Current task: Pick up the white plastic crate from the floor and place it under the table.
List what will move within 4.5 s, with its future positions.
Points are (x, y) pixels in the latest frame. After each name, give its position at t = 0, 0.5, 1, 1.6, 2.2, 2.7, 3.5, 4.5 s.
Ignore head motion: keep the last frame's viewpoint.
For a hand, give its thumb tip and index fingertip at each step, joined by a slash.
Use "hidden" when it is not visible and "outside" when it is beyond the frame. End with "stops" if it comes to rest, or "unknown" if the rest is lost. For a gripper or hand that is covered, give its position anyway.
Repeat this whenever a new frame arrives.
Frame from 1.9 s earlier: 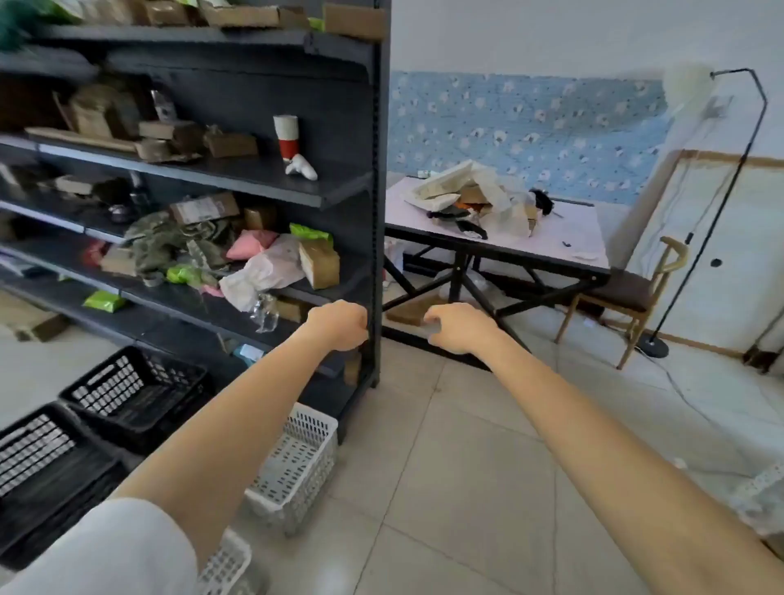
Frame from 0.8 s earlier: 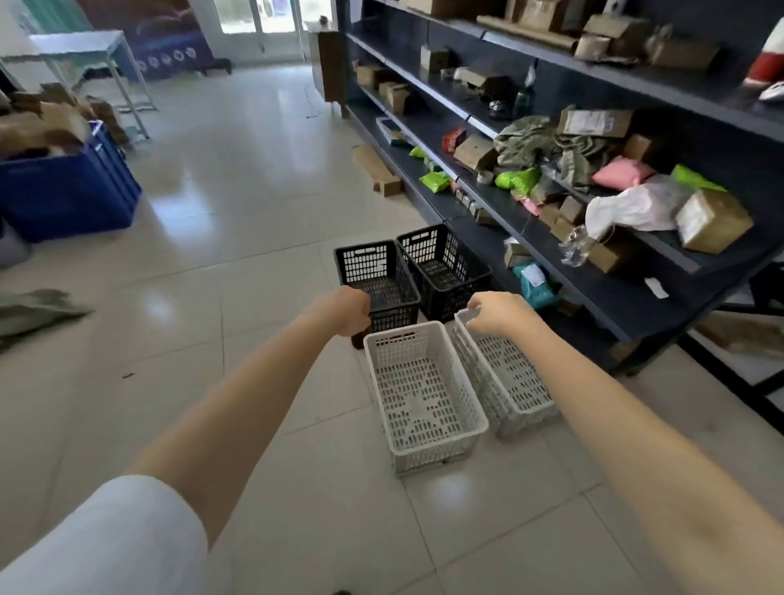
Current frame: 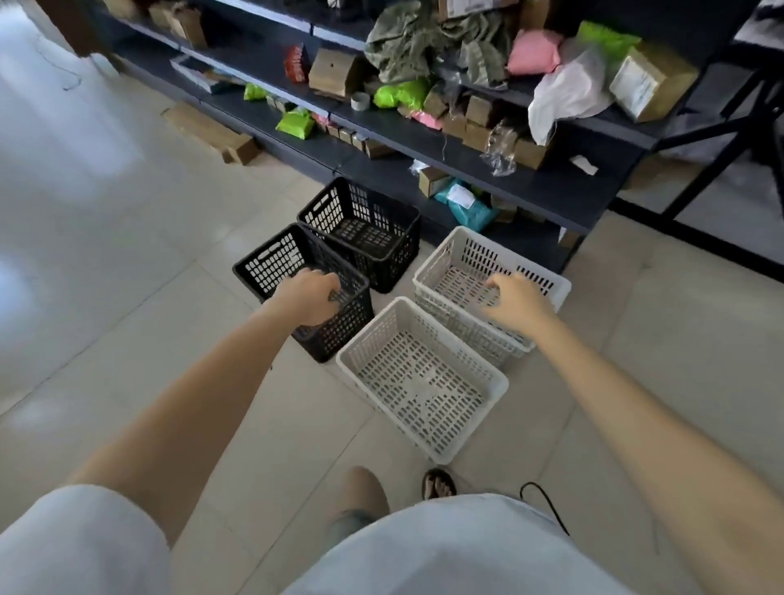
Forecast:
white plastic crate: (423, 379) (423, 379) (423, 379) (418, 381) (404, 407) (508, 358) (724, 318) outside
left hand: (335, 302)/(335, 287) (353, 256)/(365, 248) (361, 321)/(370, 313) (361, 335)/(373, 327) (358, 327)/(359, 326) (442, 259)/(439, 258) (660, 215)/(661, 210) (735, 183)/(730, 182)
right hand: (477, 308)/(485, 286) (458, 326)/(474, 320) (443, 397)/(457, 396) (451, 429)/(472, 421) (478, 467)/(486, 466) (634, 455)/(637, 455) outside outside

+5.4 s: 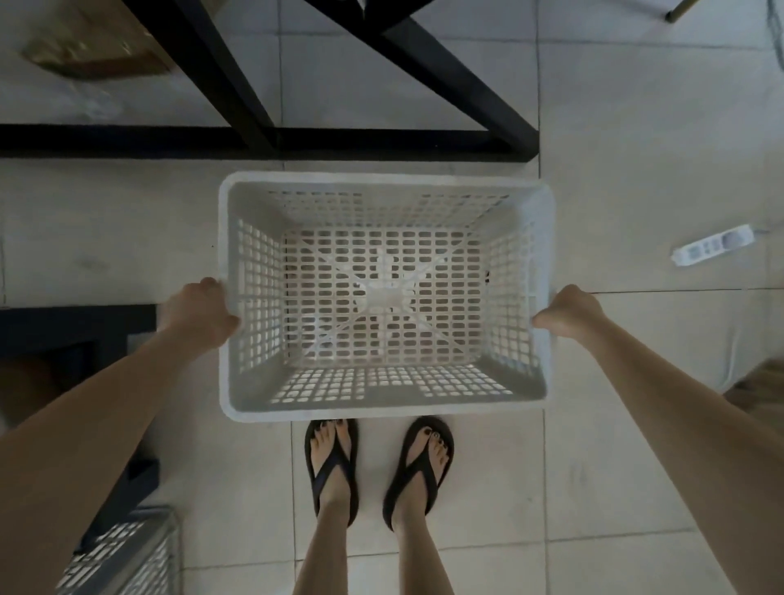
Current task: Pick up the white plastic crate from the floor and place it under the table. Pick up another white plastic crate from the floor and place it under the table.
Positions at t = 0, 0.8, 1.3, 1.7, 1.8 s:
white plastic crate: (386, 297) (385, 273) (388, 287) stops
left hand: (231, 316)/(210, 303) (250, 298)/(238, 283) (148, 341)/(168, 314) unknown
right hand: (540, 323)/(556, 316) (497, 296)/(511, 269) (477, 329)/(468, 295) unknown

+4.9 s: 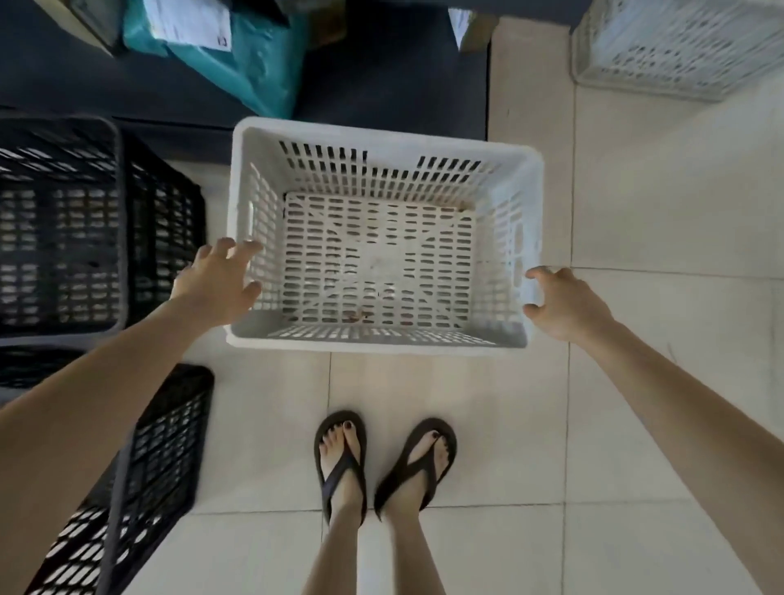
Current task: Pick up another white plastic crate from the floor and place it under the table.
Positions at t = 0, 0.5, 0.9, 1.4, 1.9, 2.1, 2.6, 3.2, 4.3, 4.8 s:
white plastic crate: (383, 242) (383, 248) (402, 321) (500, 347) (769, 288) outside outside outside outside outside
left hand: (258, 283)/(256, 244) (242, 261)/(238, 223) (244, 315)/(227, 295) (336, 332)/(308, 289) outside outside outside outside outside outside
right hand: (526, 304)/(529, 273) (518, 292)/(533, 248) (576, 333)/(579, 322) outside outside outside outside outside outside outside

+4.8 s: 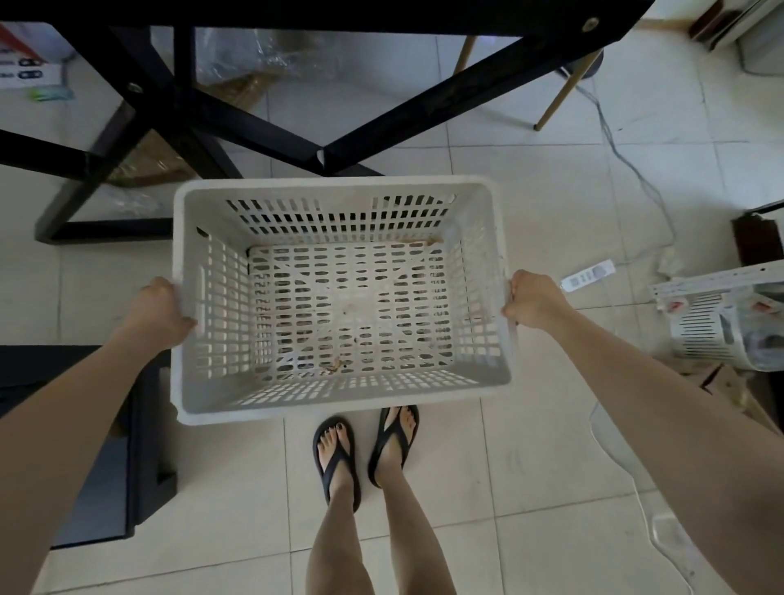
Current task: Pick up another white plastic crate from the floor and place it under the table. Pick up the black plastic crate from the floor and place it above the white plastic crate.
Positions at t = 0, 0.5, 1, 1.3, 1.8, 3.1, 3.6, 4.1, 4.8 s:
left hand: (192, 323)/(163, 300) (193, 320)/(171, 304) (208, 321)/(175, 302) (191, 323)/(183, 313) (90, 462)/(95, 417) unknown
right hand: (513, 308)/(516, 296) (507, 300)/(514, 283) (507, 307)/(508, 298) (477, 307)/(476, 303) (324, 390)/(330, 371) unknown

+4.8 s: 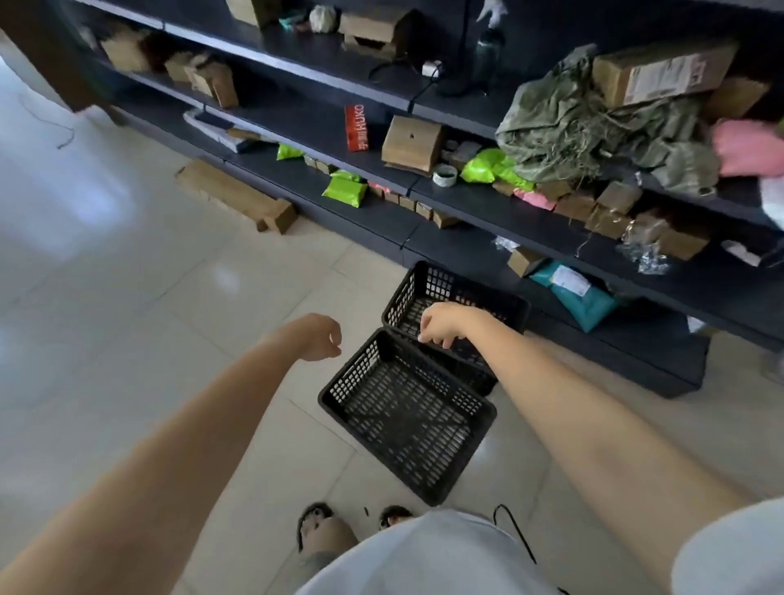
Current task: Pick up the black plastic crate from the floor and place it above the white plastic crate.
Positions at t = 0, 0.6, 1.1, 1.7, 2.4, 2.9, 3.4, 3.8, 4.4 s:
black plastic crate: (407, 413) (407, 413) (407, 413) (402, 414) (408, 432) (459, 448) (587, 484) (764, 525) outside
left hand: (339, 346)/(336, 339) (357, 327)/(362, 327) (351, 362)/(360, 357) (349, 361)/(362, 354) (359, 364)/(372, 355) (401, 351)/(418, 332) (542, 349)/(573, 311) (708, 356)/(750, 322) outside
right hand: (420, 338)/(427, 338) (440, 384)/(448, 398) (439, 449)/(447, 450) (453, 460)/(480, 447) (464, 488)/(484, 487) (554, 533)/(580, 535) outside outside outside

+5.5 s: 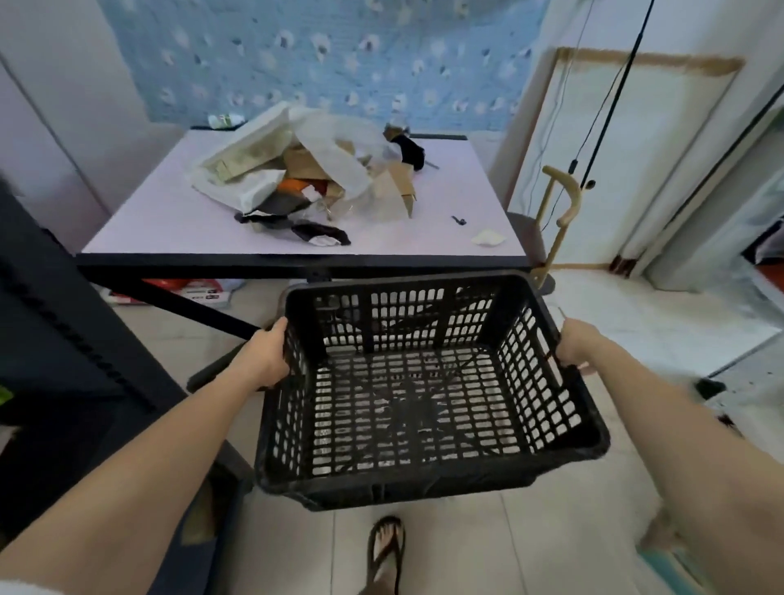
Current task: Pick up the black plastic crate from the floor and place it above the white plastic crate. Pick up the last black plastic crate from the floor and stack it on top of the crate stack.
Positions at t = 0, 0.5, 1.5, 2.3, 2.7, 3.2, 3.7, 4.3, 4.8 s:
black plastic crate: (423, 393) (422, 351) (423, 348) (472, 392) (472, 392) hidden hidden hidden hidden
left hand: (286, 362)/(281, 311) (315, 334)/(309, 292) (321, 330)/(318, 302) (179, 572)/(166, 579) outside unknown
right hand: (563, 356)/(564, 357) (533, 330)/(539, 330) (521, 336)/(527, 325) (337, 392)/(319, 378) outside unknown

